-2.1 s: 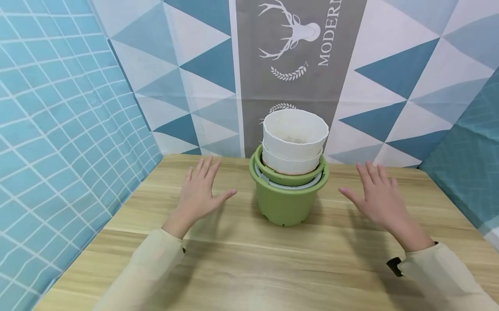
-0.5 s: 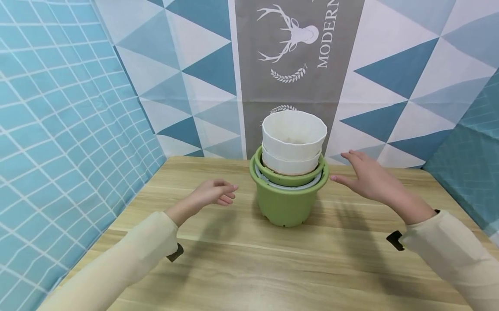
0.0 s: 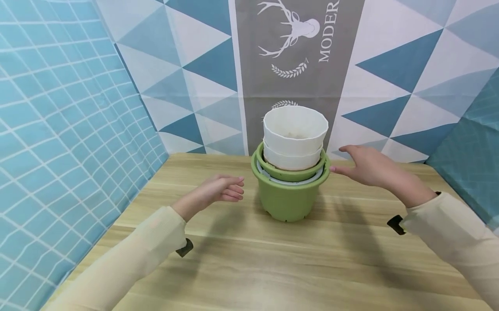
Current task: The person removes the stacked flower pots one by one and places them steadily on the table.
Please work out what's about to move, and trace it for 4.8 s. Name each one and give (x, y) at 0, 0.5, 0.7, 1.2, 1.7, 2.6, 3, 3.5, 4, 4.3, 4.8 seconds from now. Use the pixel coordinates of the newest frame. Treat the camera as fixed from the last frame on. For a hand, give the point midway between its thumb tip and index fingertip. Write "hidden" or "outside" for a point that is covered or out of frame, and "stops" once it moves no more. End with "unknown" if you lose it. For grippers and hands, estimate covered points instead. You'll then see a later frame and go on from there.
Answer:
white faceted flower pot: (295, 136) (295, 136) (295, 136) (295, 136) (294, 135) (288, 133) (285, 133) (280, 133) (276, 132) (274, 132) (272, 132)
stack of green and white flower pots: (289, 185) (289, 185) (289, 185) (289, 185) (290, 185) (285, 184) (282, 184) (279, 182) (276, 182) (274, 182) (271, 182)
left hand: (238, 183) (249, 180) (254, 179) (259, 175) (259, 177) (253, 175) (249, 171) (244, 167) (239, 165) (236, 165) (232, 165)
right hand: (331, 159) (335, 154) (338, 149) (337, 123) (321, 122) (307, 121) (303, 124) (300, 128) stops

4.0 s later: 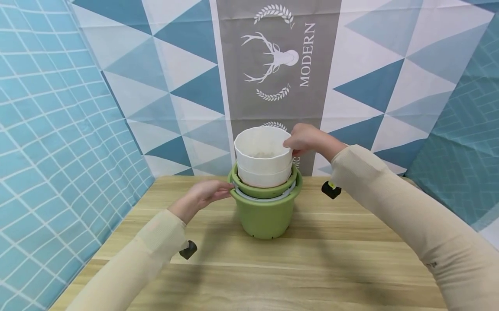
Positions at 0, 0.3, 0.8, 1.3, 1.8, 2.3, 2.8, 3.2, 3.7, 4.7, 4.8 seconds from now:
white faceted flower pot: (264, 153) (261, 153) (260, 153) (261, 150) (264, 145) (264, 143) (266, 141) (267, 139) (270, 139) stops

